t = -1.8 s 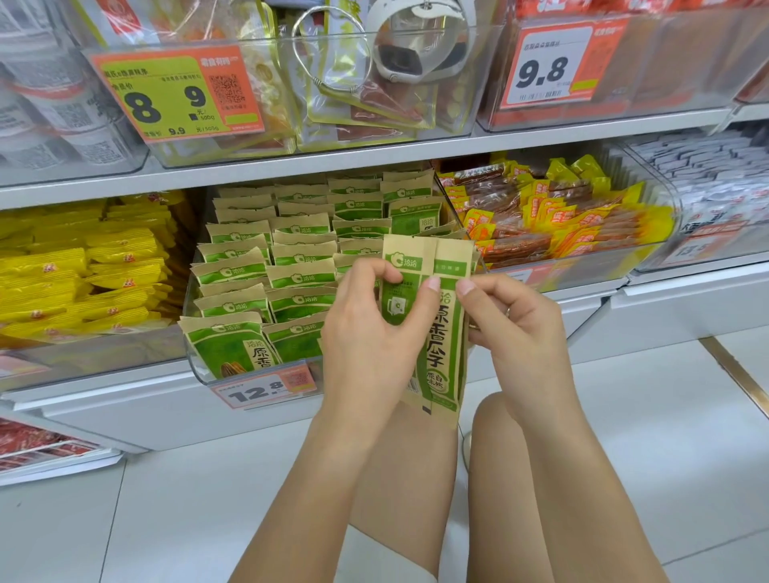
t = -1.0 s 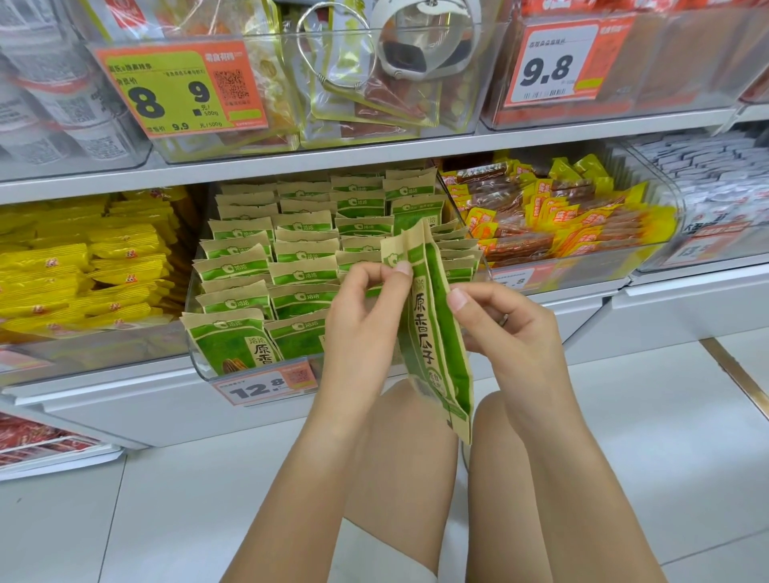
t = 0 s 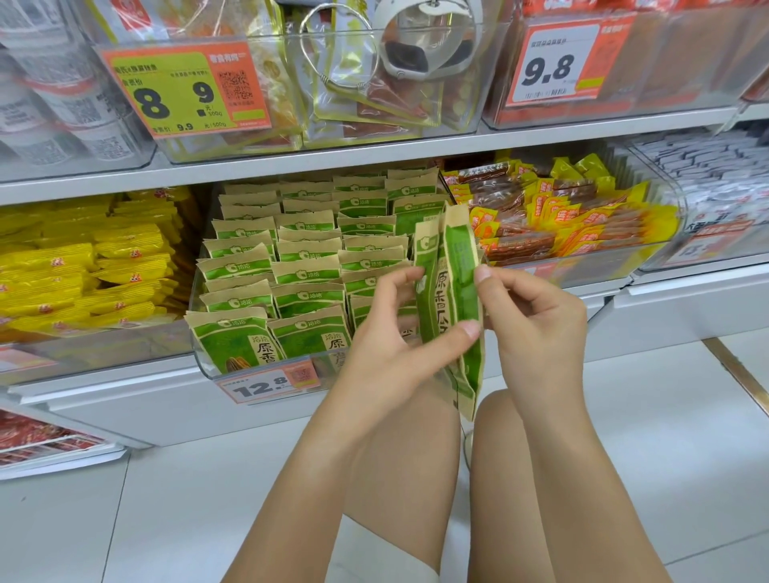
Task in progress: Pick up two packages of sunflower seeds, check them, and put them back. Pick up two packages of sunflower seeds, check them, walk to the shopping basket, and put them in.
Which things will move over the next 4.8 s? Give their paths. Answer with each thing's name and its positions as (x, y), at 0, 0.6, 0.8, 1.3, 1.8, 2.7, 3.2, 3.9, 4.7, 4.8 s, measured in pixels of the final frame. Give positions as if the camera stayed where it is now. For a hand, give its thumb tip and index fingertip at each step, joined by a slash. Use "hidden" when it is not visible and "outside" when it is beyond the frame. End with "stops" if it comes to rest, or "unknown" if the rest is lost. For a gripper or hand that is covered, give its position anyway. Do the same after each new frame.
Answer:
green sunflower seed packet: (452, 310) (414, 251) (417, 251) (415, 257) (416, 259) (485, 186) (444, 174) (432, 207) (426, 216) (427, 215)
left hand: (478, 329)/(433, 269) (436, 284)/(394, 265) (430, 283)/(398, 269) (422, 288)/(398, 280) (409, 268)/(423, 255) (453, 202)/(448, 179) (424, 181)/(417, 166) (415, 192)/(406, 182) (406, 209)/(394, 225) (406, 209)/(394, 226)
right hand: (479, 266)/(467, 273) (440, 314)/(451, 318) (449, 308)/(443, 315) (452, 309)/(443, 325) (421, 328)/(435, 326) (484, 195)/(494, 155) (453, 177)/(454, 141) (450, 194)/(451, 198) (449, 204)/(447, 196) (449, 218)/(447, 214)

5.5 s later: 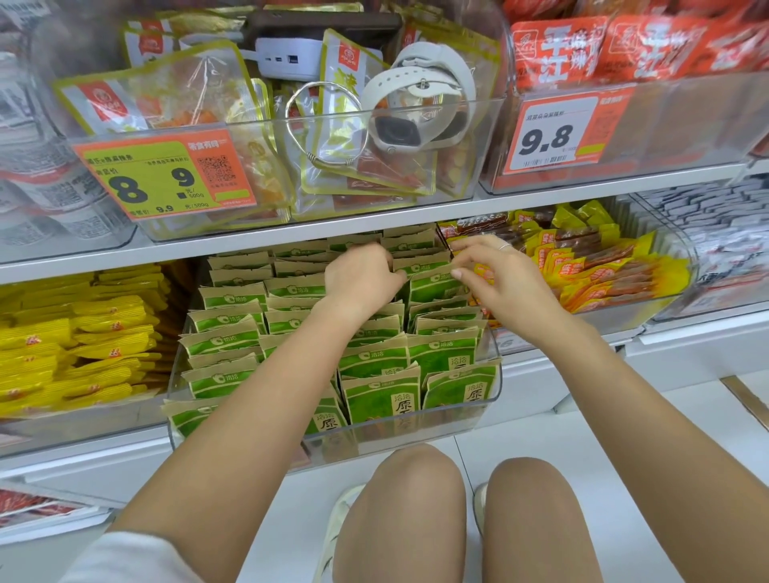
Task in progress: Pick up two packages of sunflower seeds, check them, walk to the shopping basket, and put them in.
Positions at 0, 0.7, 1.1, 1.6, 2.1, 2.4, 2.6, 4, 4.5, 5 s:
green sunflower seed packet: (435, 286) (446, 311) (363, 409) (108, 451) outside outside outside hidden hidden hidden
left hand: (402, 265)/(388, 279) (399, 210)/(418, 217) (325, 317)/(333, 324) (16, 396)/(11, 409) outside outside outside unknown
right hand: (455, 270)/(450, 271) (473, 195)/(479, 212) (373, 282)/(390, 307) (126, 429)/(142, 402) outside outside outside unknown

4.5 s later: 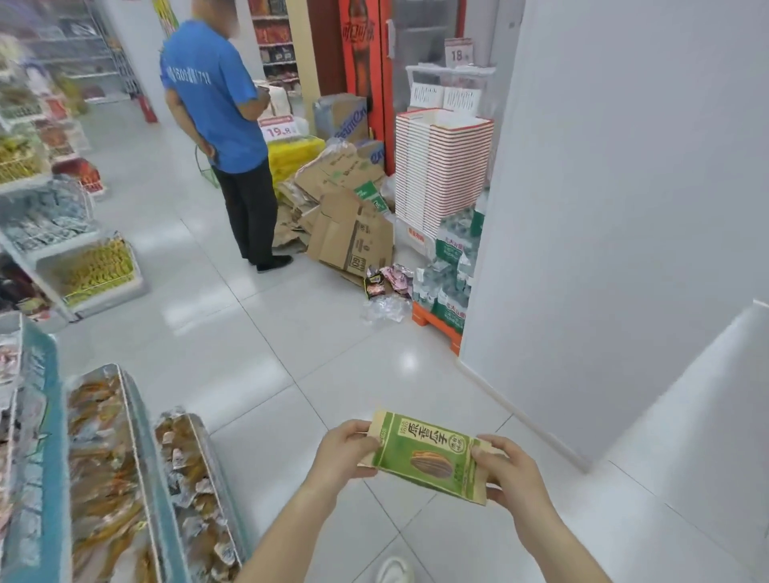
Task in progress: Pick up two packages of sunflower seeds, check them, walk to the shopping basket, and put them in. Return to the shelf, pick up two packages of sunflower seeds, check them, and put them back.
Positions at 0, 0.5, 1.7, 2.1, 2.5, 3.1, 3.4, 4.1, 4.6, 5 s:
green sunflower seed packet: (429, 457) (415, 269) (432, 129) (446, 114) hidden hidden hidden hidden hidden hidden
left hand: (375, 443)/(382, 436) (383, 262)/(386, 259) (416, 125)/(418, 125) (432, 112)/(433, 113) (434, 120)/(437, 119) (435, 163)/(437, 164) (435, 204)/(438, 207) (478, 329)/(477, 333) outside outside
right hand: (475, 452)/(473, 445) (444, 271)/(439, 267) (447, 132)/(450, 129) (461, 114)/(463, 110) (461, 121)/(464, 121) (441, 164)/(444, 166) (433, 206)/(435, 205) (443, 341)/(445, 347) outside outside

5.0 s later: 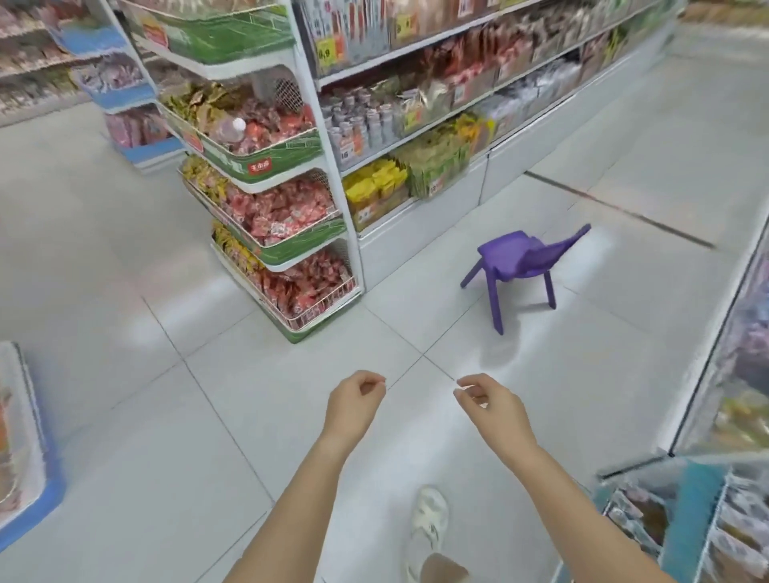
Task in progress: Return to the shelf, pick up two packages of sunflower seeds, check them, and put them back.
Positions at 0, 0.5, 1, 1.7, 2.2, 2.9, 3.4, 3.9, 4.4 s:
green sunflower seed packet: hidden hidden hidden hidden hidden (445, 141) (445, 141) (446, 142) (473, 110)
left hand: (382, 385)/(388, 381) (396, 214)/(399, 212) (423, 139)/(426, 138) (432, 113)/(434, 114) (447, 120)/(448, 122) (448, 143)/(451, 140) (449, 138)/(447, 138) (441, 140)/(438, 141) (468, 102)/(469, 101)
right hand: (458, 390)/(457, 385) (447, 206)/(447, 207) (454, 130)/(453, 132) (460, 103)/(458, 104) (472, 107)/(472, 109) (459, 141)/(455, 142) (474, 137)/(470, 135) (455, 130)/(453, 129) (469, 120)/(466, 115)

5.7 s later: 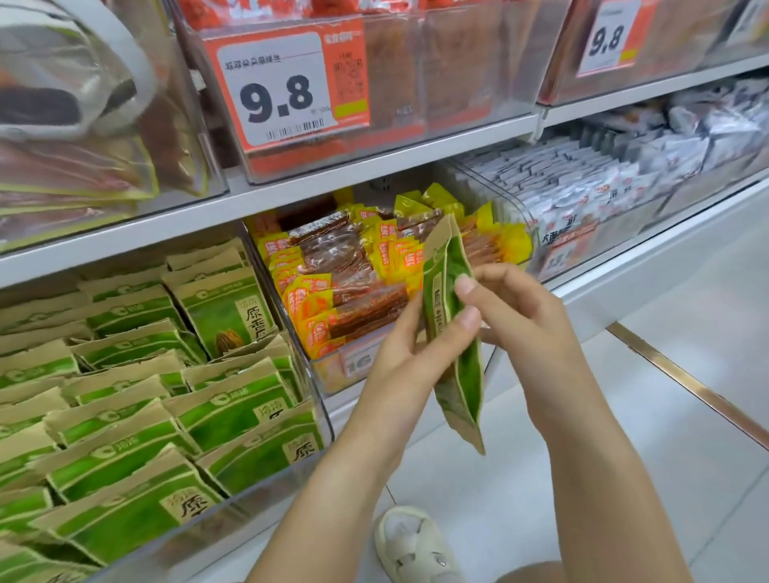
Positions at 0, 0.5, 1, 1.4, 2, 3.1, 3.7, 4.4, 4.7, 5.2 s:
green sunflower seed packet: (454, 331) (460, 343) (401, 270) (399, 274) (431, 314) (432, 349) (435, 343) (459, 303) (426, 264) (424, 265)
left hand: (472, 315)/(473, 282) (481, 335)/(483, 295) (413, 251)/(420, 258) (397, 260)/(422, 263) (413, 287)/(427, 275) (416, 280)/(410, 288) (428, 283)/(416, 294) (479, 331)/(438, 310) (443, 288)/(424, 294) (437, 283)/(428, 292)
right hand: (462, 284)/(449, 287) (470, 265)/(455, 296) (434, 355)/(439, 346) (434, 323)/(431, 342) (486, 264)/(453, 274) (453, 284)/(430, 295) (448, 288)/(431, 293) (497, 264)/(488, 268) (447, 316)/(456, 322) (446, 314)/(456, 315)

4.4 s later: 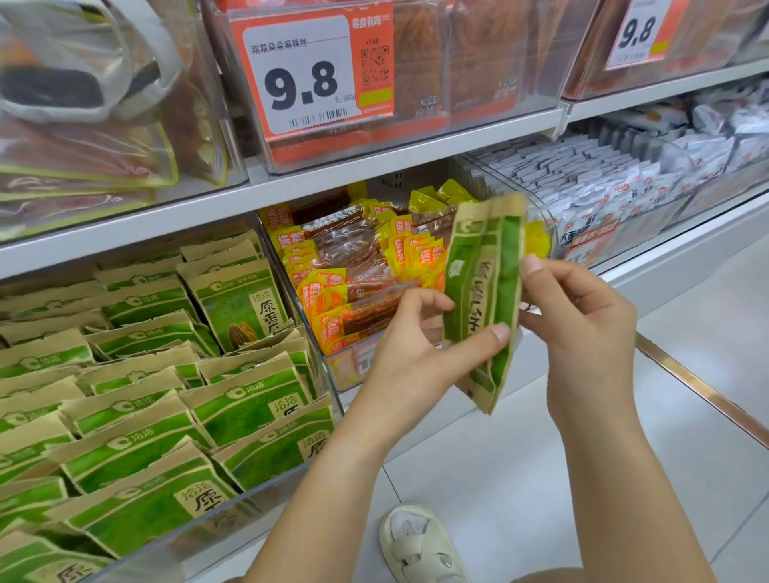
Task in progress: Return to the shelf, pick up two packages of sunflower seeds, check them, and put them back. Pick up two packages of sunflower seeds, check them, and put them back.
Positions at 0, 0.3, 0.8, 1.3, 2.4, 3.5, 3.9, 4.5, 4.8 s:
green sunflower seed packet: (483, 301) (450, 259) (448, 260) (429, 279) (224, 296) (244, 326) (267, 250) (449, 281) (480, 303)
left hand: (503, 330)/(458, 307) (466, 284)/(444, 290) (461, 279)/(449, 289) (414, 284)/(431, 270) (183, 297)/(187, 275) (233, 274)/(233, 295) (245, 281)/(255, 254) (421, 252)/(395, 240) (474, 285)/(452, 269)
right hand: (523, 261)/(514, 265) (471, 314)/(479, 320) (469, 312)/(478, 313) (476, 287)/(481, 262) (251, 298)/(248, 271) (271, 283)/(260, 285) (331, 182)/(320, 176) (473, 228)/(458, 238) (495, 259)/(492, 265)

